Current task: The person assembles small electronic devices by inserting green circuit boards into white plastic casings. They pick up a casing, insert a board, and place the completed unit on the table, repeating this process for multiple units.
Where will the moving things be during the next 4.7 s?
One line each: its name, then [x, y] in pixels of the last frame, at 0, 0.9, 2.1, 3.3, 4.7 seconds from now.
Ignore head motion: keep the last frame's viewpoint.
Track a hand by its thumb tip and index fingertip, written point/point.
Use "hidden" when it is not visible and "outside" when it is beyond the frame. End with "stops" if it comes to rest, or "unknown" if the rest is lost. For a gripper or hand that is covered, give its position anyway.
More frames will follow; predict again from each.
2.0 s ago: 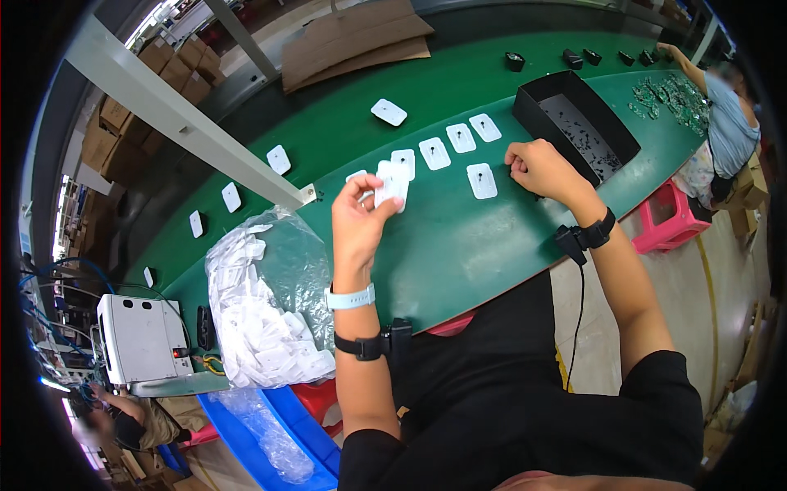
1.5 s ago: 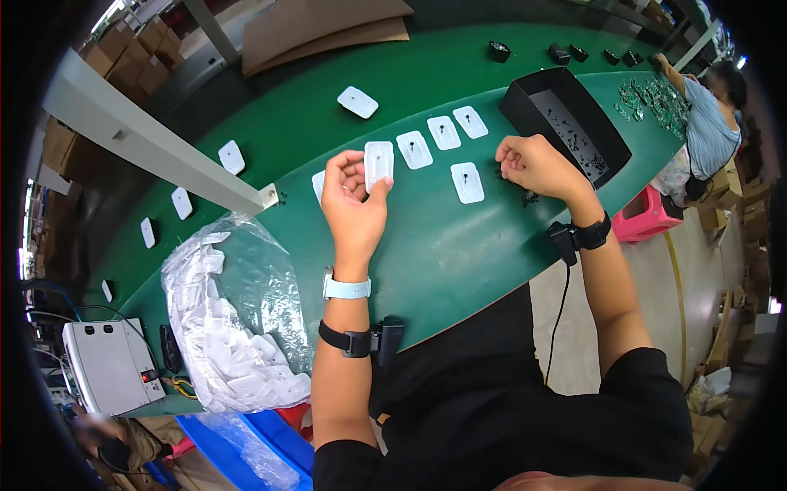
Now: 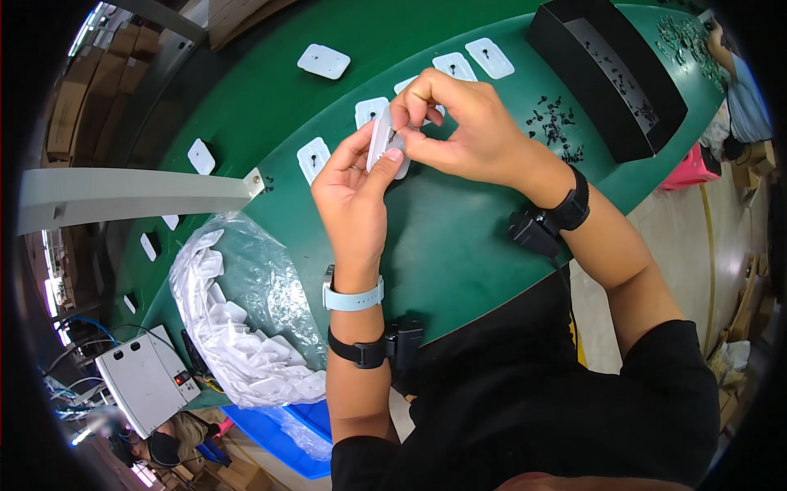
white plastic casing cover: [382, 137] [382, 140] [419, 83] [347, 139] [383, 132]
small black button piece: hidden [392, 137] [429, 163] hidden [392, 122]
left hand: [395, 148]/[379, 118] [382, 143]/[382, 123] [387, 205]/[375, 192] [358, 133]/[336, 120] [403, 140]/[371, 116]
right hand: [406, 136]/[425, 120] [404, 143]/[389, 102] [442, 87]/[393, 50] [440, 159]/[413, 162] [409, 120]/[433, 97]

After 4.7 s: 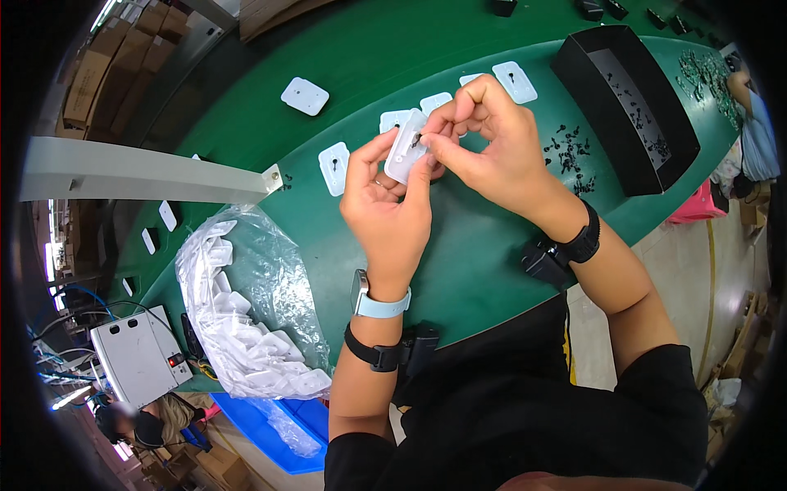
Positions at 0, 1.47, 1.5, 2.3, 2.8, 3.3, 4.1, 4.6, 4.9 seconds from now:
white plastic casing cover: [407, 145] [410, 155] [410, 154] [563, 78] [562, 75] [458, 102] [429, 105] [394, 94] [355, 45]
black housing with circuit board: [502, 6] [502, 6] [502, 6] [502, 6] outside [399, 128] [422, 106] [382, 111] [366, 57]
small black button piece: [418, 137] [407, 150] [409, 149] [560, 68] [567, 65] [452, 95] hidden hidden hidden
left hand: [426, 156]/[397, 128] [392, 157]/[405, 135] [390, 158]/[402, 135] [462, 17]/[430, 7] [448, 9]/outside [359, 132]/[343, 100] [399, 119]/[378, 90] [385, 118]/[365, 104] [373, 113]/[331, 101]
right hand: [433, 136]/[459, 117] [416, 192]/[387, 122] [414, 193]/[385, 123] [578, 99]/[501, 37] [590, 99]/[507, 34] [460, 105]/[422, 74] [427, 131]/[413, 88] [408, 118]/[405, 97] [376, 61]/[388, 49]

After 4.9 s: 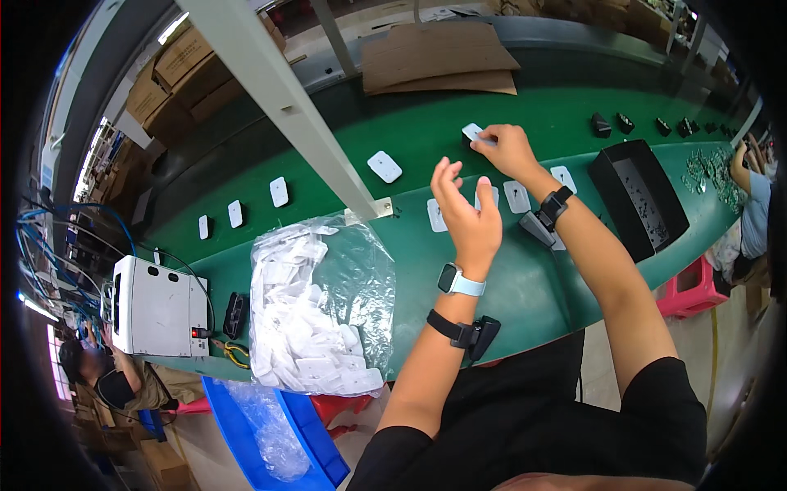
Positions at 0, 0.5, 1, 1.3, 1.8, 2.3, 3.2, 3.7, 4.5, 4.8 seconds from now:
white plastic casing cover: [473, 133] [466, 151] stops
white plastic casing cover: hidden hidden hidden hidden hidden hidden hidden hidden [481, 182] [491, 195]
small black button piece: hidden hidden hidden hidden hidden hidden [496, 201] [499, 194] [504, 183] [505, 192]
left hand: [482, 179]/[458, 164] [464, 178]/[455, 170] [458, 177]/[453, 173] [454, 177]/[450, 173] [453, 175]/[449, 172] [501, 187]/[508, 193] [498, 210]/[493, 215] [331, 223]/[321, 222] [479, 198]/[477, 175] [494, 211]/[491, 188]
right hand: [475, 148]/[482, 141] [512, 144]/[510, 130] [603, 211]/[600, 207] [596, 209]/[593, 209] [596, 211]/[595, 209] [506, 184]/[506, 178] [502, 200]/[501, 194] [496, 217]/[495, 211] [508, 195]/[506, 184] [511, 193]/[515, 180]

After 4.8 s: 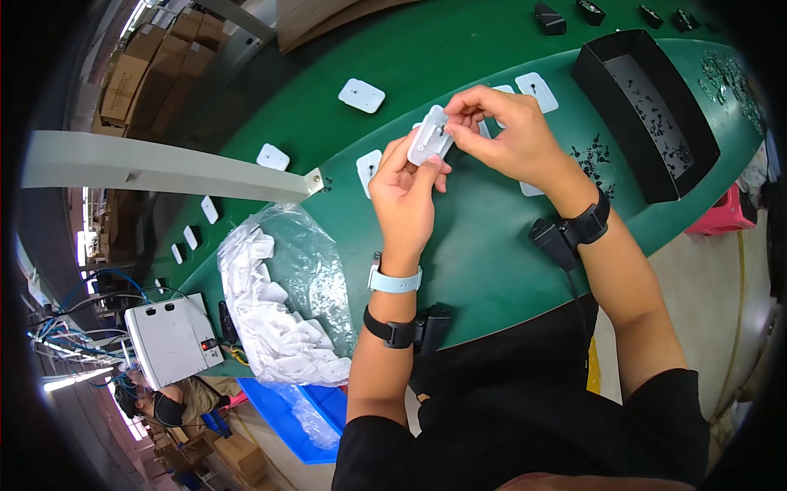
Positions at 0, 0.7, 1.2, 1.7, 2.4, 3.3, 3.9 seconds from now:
white plastic casing cover: [429, 136] [428, 150] [420, 151] [377, 141] [399, 140] [440, 145] [433, 140]
black housing with circuit board: [550, 18] [550, 18] [550, 18] [458, 20] [436, 139] [455, 139] [444, 134]
small black button piece: [443, 130] [436, 146] [425, 146] [378, 136] [399, 134] hidden hidden
left hand: [437, 157]/[428, 126] [423, 156]/[427, 135] [418, 149]/[422, 140] [375, 143]/[382, 134] [383, 143]/[403, 120] [444, 160]/[434, 128] [450, 164]/[433, 131]
right hand: [452, 130]/[453, 111] [444, 148]/[438, 124] [468, 78]/[466, 61] [477, 34]/[464, 11] [461, 133]/[446, 105] [462, 142]/[449, 114] [455, 140]/[449, 107]

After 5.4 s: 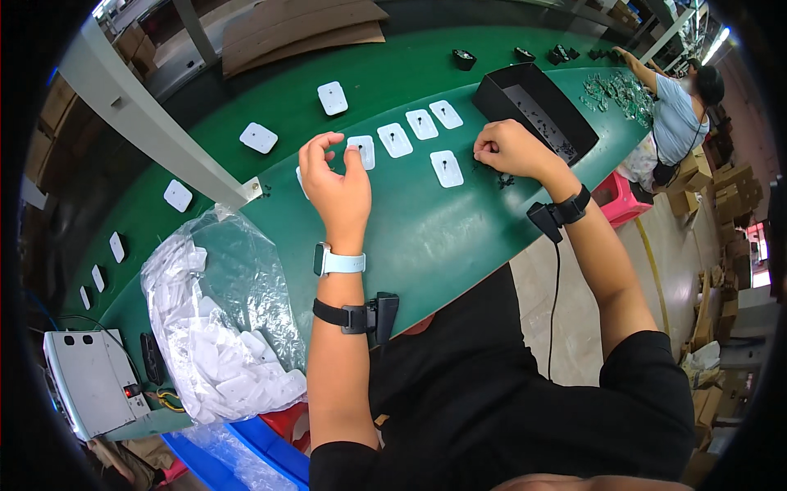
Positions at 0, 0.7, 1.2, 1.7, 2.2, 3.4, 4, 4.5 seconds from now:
white plastic casing cover: hidden hidden hidden hidden [242, 214] [352, 155] [356, 155] [329, 151]
small black button piece: hidden [387, 135] [364, 147] [356, 156] [347, 164] hidden [361, 152] [329, 146]
left hand: [349, 149]/[341, 139] [365, 152]/[363, 141] [365, 153]/[363, 152] [242, 226]/[226, 227] [259, 239]/[245, 230] [359, 164]/[353, 141] [359, 159]/[355, 147] [326, 152]/[334, 145]
right hand: [485, 154]/[483, 152] [393, 127]/[395, 127] [374, 148]/[373, 141] [375, 148]/[376, 145] [358, 167]/[360, 169] [372, 147]/[373, 140] [368, 152]/[362, 143] [412, 73]/[423, 52]

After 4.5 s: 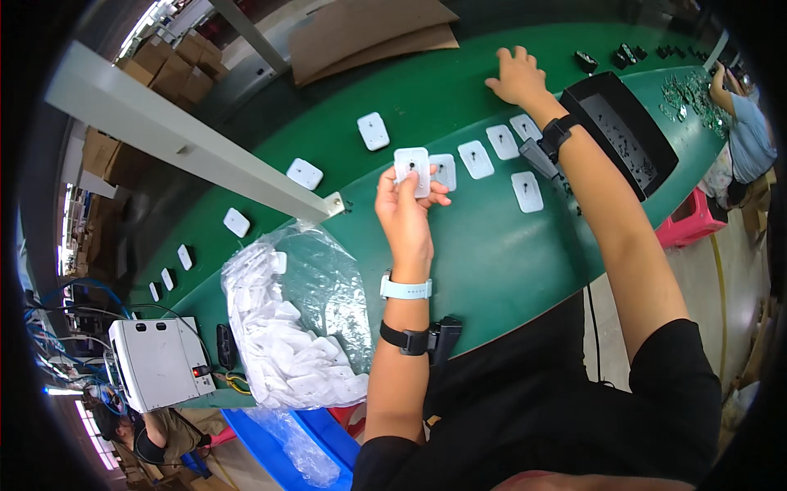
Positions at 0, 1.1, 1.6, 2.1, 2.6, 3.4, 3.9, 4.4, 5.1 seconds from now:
white plastic casing cover: [412, 171] [427, 167] [448, 170] [451, 168] [427, 135] hidden hidden hidden hidden
small black button piece: hidden hidden hidden hidden hidden hidden hidden [527, 156] [438, 178]
left hand: [409, 173]/[417, 165] [414, 172]/[425, 154] [448, 184]/[444, 160] [457, 186]/[447, 164] [439, 175]/[412, 159] [434, 180]/[424, 161] [428, 180]/[426, 166] [436, 177]/[436, 168] [302, 251]/[280, 249]
right hand: [494, 80]/[503, 57] [476, 158]/[462, 145] [471, 169]/[464, 152] [470, 168]/[467, 152] [431, 134]/[428, 118] [559, 130]/[555, 127] [567, 186]/[565, 182] [533, 160]/[533, 157] [445, 180]/[445, 173]

